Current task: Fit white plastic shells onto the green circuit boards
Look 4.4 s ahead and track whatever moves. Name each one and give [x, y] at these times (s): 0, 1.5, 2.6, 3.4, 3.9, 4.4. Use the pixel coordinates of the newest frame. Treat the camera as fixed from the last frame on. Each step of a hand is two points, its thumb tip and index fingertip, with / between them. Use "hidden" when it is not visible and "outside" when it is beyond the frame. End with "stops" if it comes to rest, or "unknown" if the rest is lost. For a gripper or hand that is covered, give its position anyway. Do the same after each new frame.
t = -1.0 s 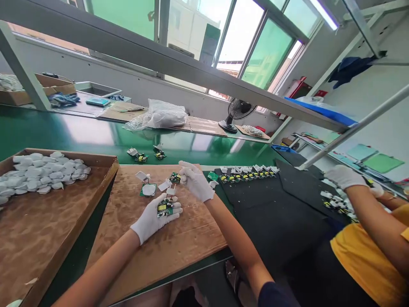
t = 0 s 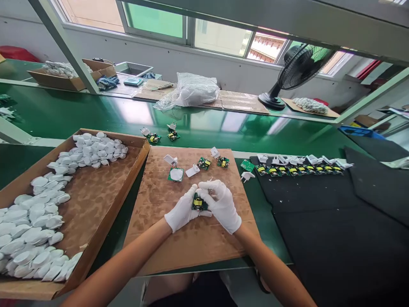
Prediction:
left hand: [198, 185]/[208, 189] [204, 193]/[206, 195] [198, 191]/[207, 201] [207, 198]/[204, 204] [196, 190]/[209, 196] [202, 194]/[202, 204]
right hand: [201, 193]/[199, 186] [194, 211]/[194, 188] [193, 214]/[195, 191] [192, 212]/[193, 187] [193, 213]/[197, 187] [196, 212]/[195, 193]

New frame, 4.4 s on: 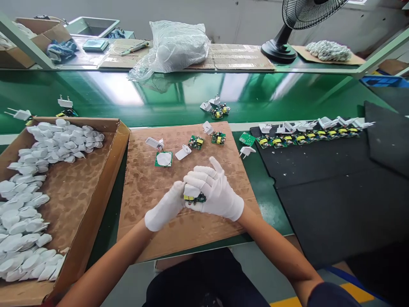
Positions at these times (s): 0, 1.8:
green circuit board with white plug: [195, 197] [198, 174]
small flat white plastic piece: [192, 190] [199, 162]
left hand: [190, 181]/[194, 190] [184, 172]/[204, 179]
right hand: [187, 201]/[183, 181] [190, 176]/[194, 140]

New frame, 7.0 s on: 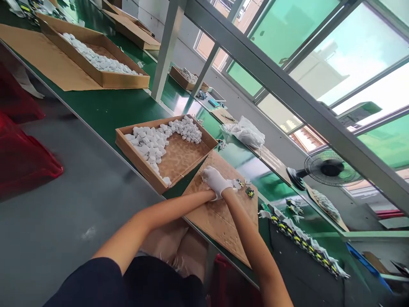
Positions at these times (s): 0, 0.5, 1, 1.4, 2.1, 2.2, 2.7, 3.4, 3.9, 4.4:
green circuit board with white plug: hidden hidden [238, 196] [241, 210] [238, 206] [236, 208] [237, 211] [238, 209] stops

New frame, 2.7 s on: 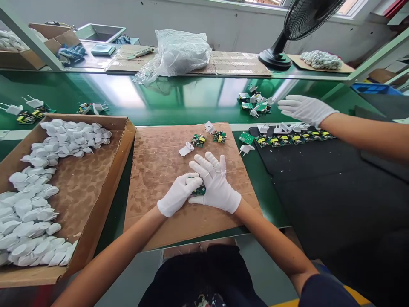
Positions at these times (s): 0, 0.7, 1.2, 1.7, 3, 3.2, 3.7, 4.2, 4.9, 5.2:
small flat white plastic piece: [195, 179] [195, 182] hidden hidden hidden [197, 188] [195, 182] stops
left hand: [203, 178]/[203, 180] [192, 169]/[208, 175] [203, 180]/[207, 182] [203, 182]/[195, 190] [201, 179]/[196, 191] [202, 181]/[196, 191] [187, 167]/[199, 178] [191, 168]/[201, 169] [192, 170]/[197, 178] [194, 172]/[197, 182]
right hand: [189, 198]/[190, 166] [184, 200]/[189, 167] [193, 193]/[189, 175] [189, 195]/[189, 172] [189, 195]/[191, 164] [188, 195]/[187, 171] [190, 195]/[189, 173] stops

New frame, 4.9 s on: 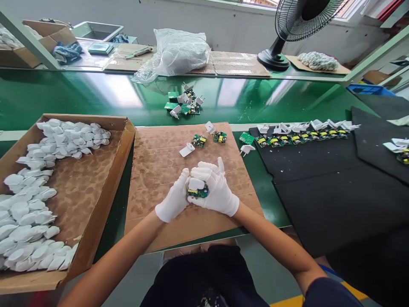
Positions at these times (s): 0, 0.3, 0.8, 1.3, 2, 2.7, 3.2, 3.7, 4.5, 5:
green circuit board with white plug: [198, 191] [198, 191] [201, 192] [199, 195] [191, 128] [115, 108] stops
green circuit board with white plug: [220, 137] [220, 137] [220, 137] [220, 137] [220, 137] [221, 137] [193, 172] [198, 166] [191, 166] [206, 181]
left hand: [194, 171]/[198, 179] [196, 173]/[199, 183] [204, 181]/[205, 185] [195, 171]/[211, 171] [176, 163]/[199, 175] [184, 161]/[196, 168] [186, 163]/[196, 164] [184, 155]/[194, 151] [188, 159]/[199, 158] [188, 167]/[207, 180]
right hand: [190, 197]/[192, 176] [190, 195]/[191, 174] [190, 196]/[190, 173] [191, 200]/[197, 168] [209, 125]/[213, 116] [221, 143]/[218, 135] [164, 166]/[177, 168] [42, 197]/[38, 187] [94, 204]/[76, 202] [204, 163]/[199, 153]

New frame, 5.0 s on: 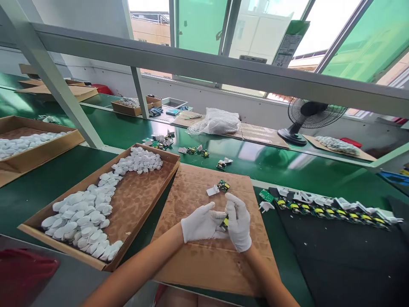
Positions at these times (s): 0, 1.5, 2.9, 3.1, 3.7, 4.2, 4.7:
green circuit board with white plug: [226, 223] [224, 215] [223, 219] [218, 216] [217, 222] [216, 229] [218, 227]
left hand: [217, 204]/[230, 221] [224, 220]/[227, 207] [224, 215]/[227, 220] [221, 216]/[225, 214] [225, 216]/[228, 219] [231, 226]/[223, 232] [222, 212]/[228, 221]
right hand: [229, 205]/[226, 196] [178, 125]/[176, 130] [226, 216]/[225, 215] [238, 211]/[239, 210] [222, 221]/[221, 215] [232, 218]/[230, 202] [218, 218]/[219, 212]

